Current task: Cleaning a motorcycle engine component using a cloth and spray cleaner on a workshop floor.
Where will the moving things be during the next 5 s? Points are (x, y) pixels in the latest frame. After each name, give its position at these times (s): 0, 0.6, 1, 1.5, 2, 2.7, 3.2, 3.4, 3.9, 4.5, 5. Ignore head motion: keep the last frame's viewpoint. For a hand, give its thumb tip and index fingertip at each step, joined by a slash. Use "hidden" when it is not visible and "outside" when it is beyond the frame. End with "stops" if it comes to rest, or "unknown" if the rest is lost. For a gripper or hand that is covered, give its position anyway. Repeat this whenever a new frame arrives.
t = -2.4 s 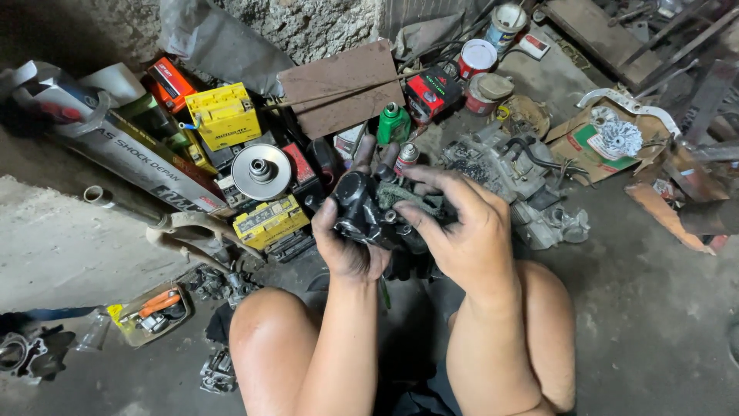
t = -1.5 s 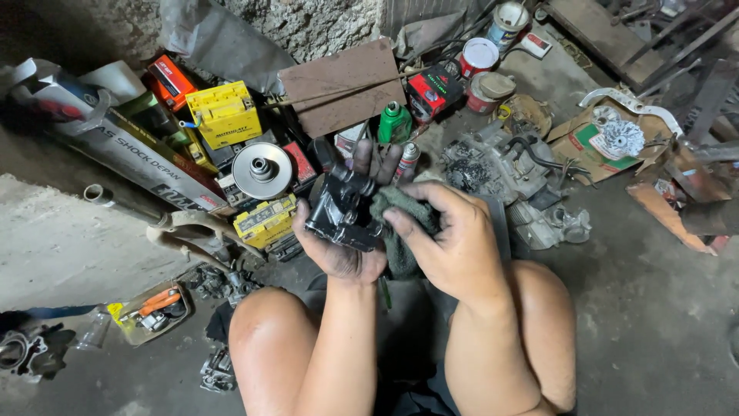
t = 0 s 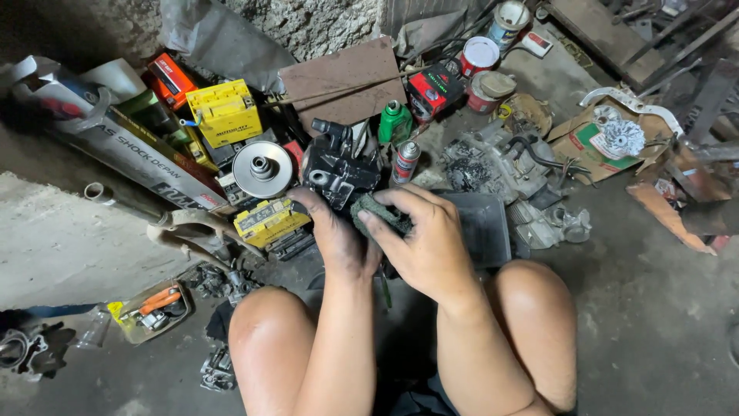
black metal brake caliper: (339, 173) (338, 169) (340, 169) (341, 175) (341, 171) (358, 169) (354, 174) (356, 176) (370, 178) (374, 183) (387, 177)
dark green cloth: (379, 217) (375, 204) (381, 211) (381, 201) (393, 201) (401, 208) (406, 206) (410, 206) (427, 196) (418, 205) (449, 188)
left hand: (293, 192)/(328, 148) (305, 163)/(307, 154) (298, 173)/(309, 160) (292, 159)/(328, 156) (287, 176)/(323, 158) (339, 185)/(338, 152) (374, 194)/(325, 160) (385, 202)/(329, 162) (404, 213)/(344, 161) (404, 225)/(347, 164) (411, 203)/(359, 151)
right hand: (367, 218)/(372, 201) (363, 203)/(361, 193) (370, 214)/(366, 201) (367, 199)/(364, 185) (379, 199)/(383, 186) (387, 195)/(389, 184) (393, 205)/(389, 190) (400, 206)/(397, 192) (412, 190)/(418, 181) (412, 208)/(404, 193) (472, 177)/(461, 158)

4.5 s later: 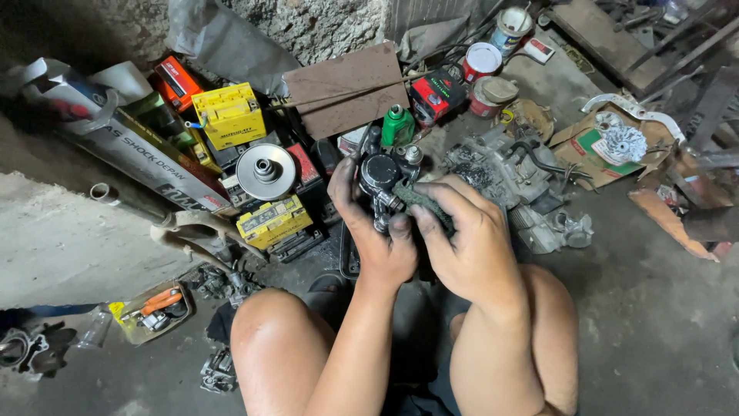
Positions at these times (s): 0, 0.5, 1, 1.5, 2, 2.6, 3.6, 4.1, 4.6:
black metal brake caliper: (381, 183) (393, 176) (405, 192) (407, 221) (416, 206) (415, 217) (379, 182) (386, 199) (385, 196)
dark green cloth: (424, 205) (454, 189) (456, 183) (426, 212) (465, 199) (438, 271) (449, 201) (433, 239) (434, 215)
left hand: (410, 224)/(355, 164) (417, 202)/(367, 151) (439, 215)/(371, 147) (430, 235)/(426, 177) (429, 242)/(401, 151) (444, 263)/(401, 156) (417, 229)/(349, 137) (423, 245)/(384, 151) (419, 242)/(377, 148)
right hand: (418, 207)/(410, 192) (477, 178)/(466, 159) (470, 169)/(459, 153) (404, 210)/(397, 195) (474, 172)/(476, 158) (418, 200)/(428, 180) (453, 188)/(441, 160) (440, 222)/(412, 201) (431, 214)/(419, 188)

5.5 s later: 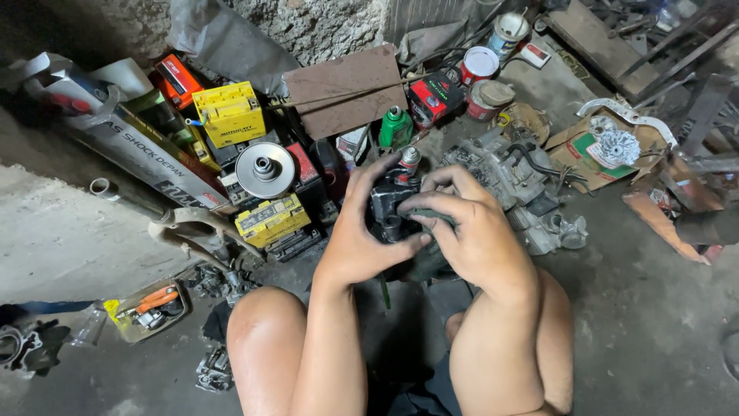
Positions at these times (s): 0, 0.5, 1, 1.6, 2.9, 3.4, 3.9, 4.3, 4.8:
black metal brake caliper: (393, 205) (394, 191) (394, 199) (384, 221) (379, 224) (382, 237) (389, 248) (387, 247) (379, 177)
dark green cloth: (430, 237) (439, 219) (444, 226) (446, 216) (430, 252) (447, 211) (456, 254) (452, 265) (433, 215)
left hand: (426, 241)/(399, 152) (428, 229)/(389, 146) (392, 227)/(393, 162) (347, 229)/(393, 159) (339, 224)/(365, 171) (340, 214)/(373, 179) (334, 178)/(399, 192) (346, 177)/(393, 193) (426, 229)/(343, 148)
right hand: (417, 216)/(405, 210) (434, 200)/(421, 195) (433, 203)/(423, 196) (424, 214)/(423, 204) (453, 235)/(409, 219) (431, 214)/(416, 179) (440, 237)/(420, 220) (431, 265)/(420, 229) (396, 221)/(409, 181)

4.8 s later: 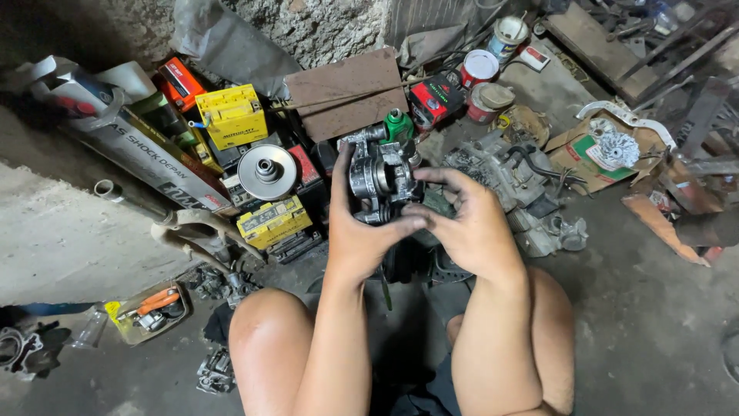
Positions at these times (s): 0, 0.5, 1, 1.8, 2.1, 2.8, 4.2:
black metal brake caliper: (381, 176) (366, 179) (351, 185) (378, 200) (386, 210) (388, 212) (395, 214)
dark green cloth: (434, 214) (429, 239) (465, 188) (441, 229) (431, 255) (442, 244) (430, 249)
left hand: (428, 227)/(345, 147) (400, 208)/(331, 142) (367, 213)/(335, 149) (385, 237)/(383, 169) (388, 249)/(398, 180) (383, 253)/(393, 185) (395, 243)/(387, 176)
right hand: (398, 220)/(411, 180) (413, 225)/(414, 185) (460, 166)/(465, 157) (438, 228)/(410, 212) (442, 240)/(412, 231) (457, 232)/(422, 222) (432, 233)/(399, 224)

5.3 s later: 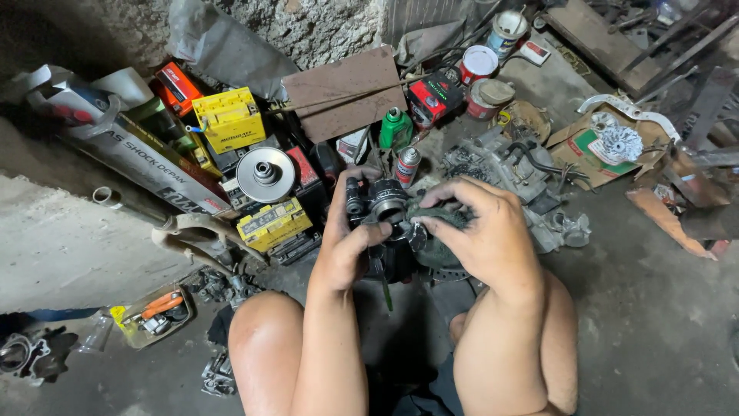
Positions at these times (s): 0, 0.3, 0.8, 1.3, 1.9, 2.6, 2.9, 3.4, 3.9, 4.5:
black metal brake caliper: (385, 210) (390, 208) (399, 236) (412, 263) (389, 237) (377, 257) (373, 243) (371, 242) (375, 244) (379, 238)
dark green cloth: (441, 231) (435, 225) (449, 231) (436, 231) (446, 241) (439, 272) (448, 250) (448, 249) (446, 271) (447, 242)
left hand: (387, 227)/(377, 173) (398, 227)/(381, 173) (388, 255)/(386, 197) (396, 275)/(406, 220) (367, 249)/(379, 194) (339, 261)/(371, 199) (340, 251)/(360, 191) (332, 251)/(357, 187) (335, 245)/(362, 184) (342, 244)/(364, 183)
right hand: (427, 221)/(424, 205) (429, 193)/(428, 174) (430, 206)/(433, 199) (409, 230)/(408, 223) (424, 236)/(422, 233) (421, 266)/(418, 270) (416, 274)/(417, 249) (426, 254)/(430, 243) (425, 297)/(404, 242) (426, 281)/(431, 240)

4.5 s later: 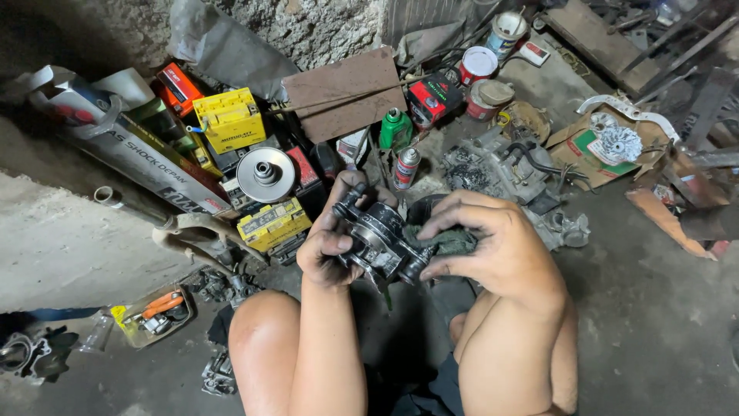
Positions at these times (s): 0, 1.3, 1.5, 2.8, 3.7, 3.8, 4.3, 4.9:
black metal brake caliper: (379, 239) (416, 198) (421, 194) (370, 206) (352, 202) (353, 203) (369, 202) (375, 199)
dark green cloth: (447, 243) (456, 223) (453, 240) (449, 249) (410, 234) (412, 237) (421, 231) (428, 234)
left hand: (341, 245)/(364, 185) (427, 218)/(397, 188) (431, 220)/(403, 190) (340, 187)/(335, 199) (325, 188)/(325, 203) (324, 192)/(327, 210) (347, 185)/(346, 207) (348, 184)/(349, 203)
right hand: (426, 282)/(430, 241) (406, 221)/(434, 181) (423, 202)/(430, 174) (431, 200)/(440, 211) (386, 235)/(379, 212) (386, 236)/(384, 215) (404, 234)/(401, 218) (404, 232)/(400, 218)

